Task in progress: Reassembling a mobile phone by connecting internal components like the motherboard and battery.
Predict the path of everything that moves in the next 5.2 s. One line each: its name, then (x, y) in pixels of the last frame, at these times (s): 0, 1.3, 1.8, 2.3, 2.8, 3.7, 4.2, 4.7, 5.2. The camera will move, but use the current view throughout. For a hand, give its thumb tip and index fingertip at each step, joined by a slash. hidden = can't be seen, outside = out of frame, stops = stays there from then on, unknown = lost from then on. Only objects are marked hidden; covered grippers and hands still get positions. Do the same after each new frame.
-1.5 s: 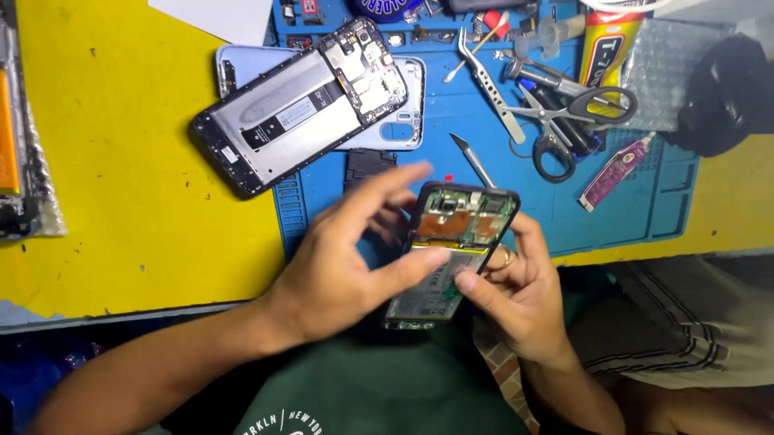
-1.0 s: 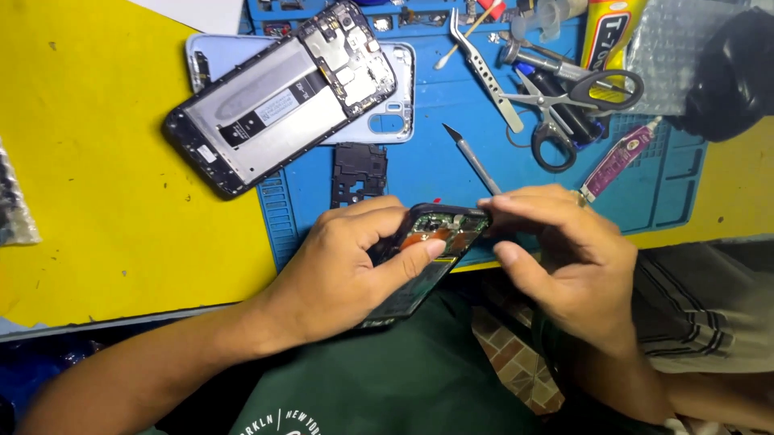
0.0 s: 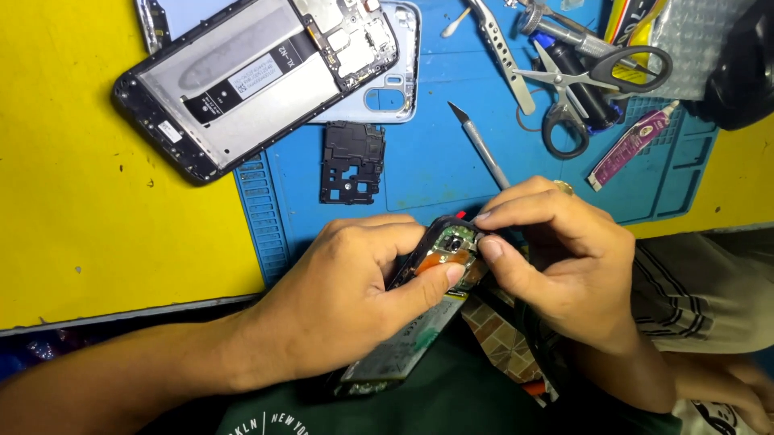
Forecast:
opened phone with exposed battery and motherboard: (417, 312) (419, 305) (433, 303) (447, 311) (488, 275) (543, 186) (569, 184) (570, 183) (576, 126)
left hand: (455, 270)/(405, 294) (456, 267)/(403, 288) (482, 264)/(423, 287) (507, 269)/(442, 295) (691, 110)/(658, 128) (702, 98)/(561, 152) (707, 122)/(591, 172) (684, 104)/(530, 158) (720, 49)/(632, 94)
right hand: (482, 237)/(484, 222) (480, 236)/(486, 217) (502, 226)/(494, 189) (522, 220)/(513, 179) outside (646, 66)/(641, 25) (642, 80)/(643, 40) (698, 55)/outside (616, 122)/outside

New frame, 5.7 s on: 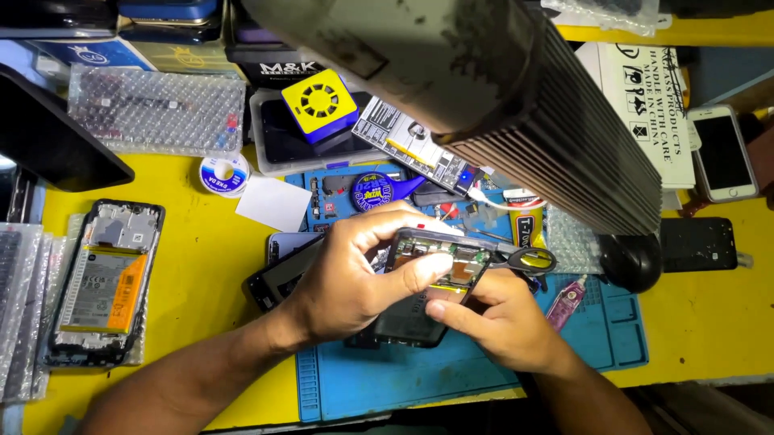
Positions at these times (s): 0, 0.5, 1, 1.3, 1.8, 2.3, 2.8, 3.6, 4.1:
opened phone with exposed battery and motherboard: (427, 290) (422, 293) (428, 295) (435, 293) (430, 293) (424, 299) (423, 297) (410, 297) (441, 274)
left hand: (440, 262)/(446, 249) (436, 249)/(436, 257) (439, 269)/(454, 235) (430, 265)/(445, 242) (438, 267)/(446, 256) (437, 265)/(436, 272) (434, 257)/(440, 260) (402, 305)/(403, 303) (377, 307)/(380, 275)
right hand: (434, 307)/(427, 299) (428, 312)/(426, 310) (438, 310)/(429, 299) (441, 309)/(436, 299) (438, 311)/(436, 308) (431, 317)/(428, 313) (431, 313)/(436, 318) (412, 301)/(398, 291) (463, 314)/(455, 288)

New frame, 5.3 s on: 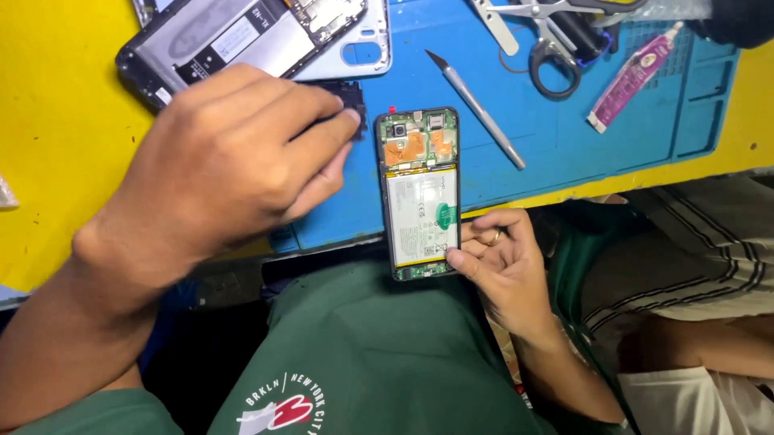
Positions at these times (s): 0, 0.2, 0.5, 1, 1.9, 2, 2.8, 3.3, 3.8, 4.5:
opened phone with exposed battery and motherboard: (421, 196) (415, 184) (408, 179) stops
black plastic motherboard cover: (347, 104) (345, 86) (377, 114) (422, 132) (404, 125) (403, 125) (411, 126) (408, 120) stops
silver craft knife: (476, 110) (476, 110) (470, 104) (513, 74) (500, 79) stops
left hand: (347, 128)/(344, 120) (326, 79)/(323, 86) (344, 123)/(337, 87) (392, 134)/(391, 119) (336, 94)/(313, 154) (336, 94)/(316, 154) (368, 96)/(344, 150) (351, 99)/(344, 156) (363, 101)/(356, 160) (360, 113)/(353, 168)
right hand: (453, 258)/(475, 229) (445, 251)/(471, 236) (496, 177)/(517, 165) (458, 150)/(476, 118) (436, 161)/(431, 134) (434, 162)/(429, 134) (432, 152)/(423, 138) (428, 147)/(418, 136) (430, 145)/(418, 137) (437, 143)/(416, 138)

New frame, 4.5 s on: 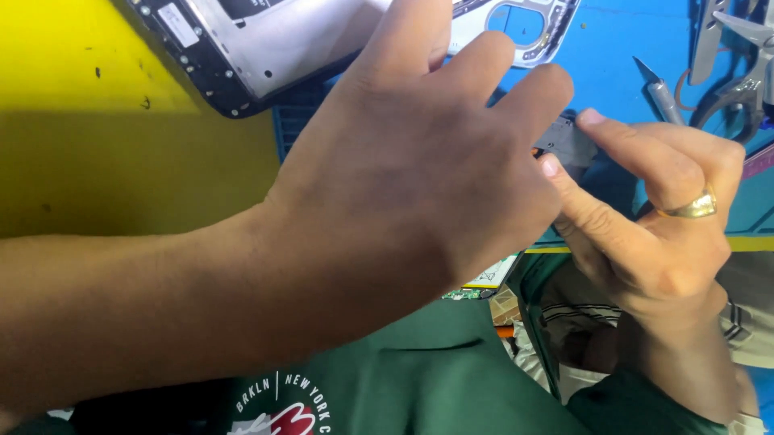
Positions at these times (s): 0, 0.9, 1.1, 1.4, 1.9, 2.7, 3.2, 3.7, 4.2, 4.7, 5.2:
black plastic motherboard cover: (561, 143) (560, 145) (555, 139) (558, 141) (566, 143) (582, 138) (567, 148) (558, 141) (555, 128) stops
left hand: (490, 114)/(456, 200) (486, 120)/(460, 199) (490, 117)/(464, 197) (473, 105)/(446, 181) (497, 113)/(473, 185) (516, 120)/(494, 186) (510, 134)/(487, 195) (535, 107)/(460, 169) (511, 113)/(465, 143) (528, 84)/(493, 126) (518, 92)/(481, 117)
right hand: (571, 181)/(538, 159) (548, 200)/(550, 168) (547, 198)/(546, 160) (556, 184)/(560, 161) (575, 182)/(555, 174) (615, 152)/(563, 160) (620, 146)/(574, 149) (559, 180)/(575, 136) (557, 183)/(571, 129) stops

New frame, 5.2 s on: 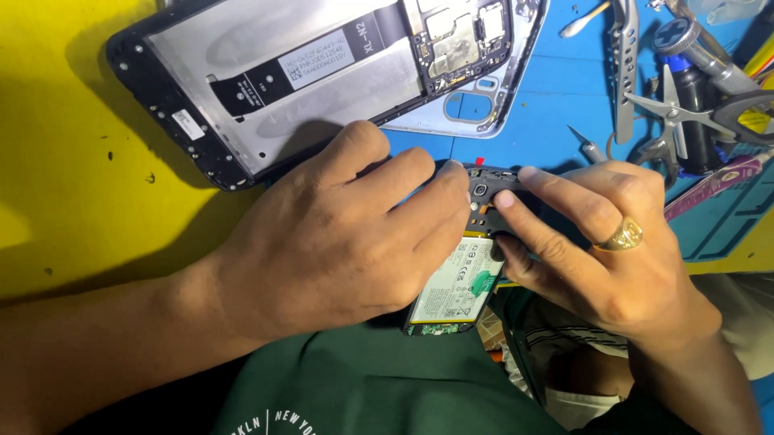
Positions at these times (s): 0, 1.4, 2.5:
black plastic motherboard cover: (490, 199) (517, 206) (527, 217)
left hand: (456, 179)/(432, 194) (483, 192)/(446, 209) (505, 222)/(492, 213)
right hand: (499, 237)/(505, 197) (518, 233)/(520, 195) (538, 204)/(559, 196)

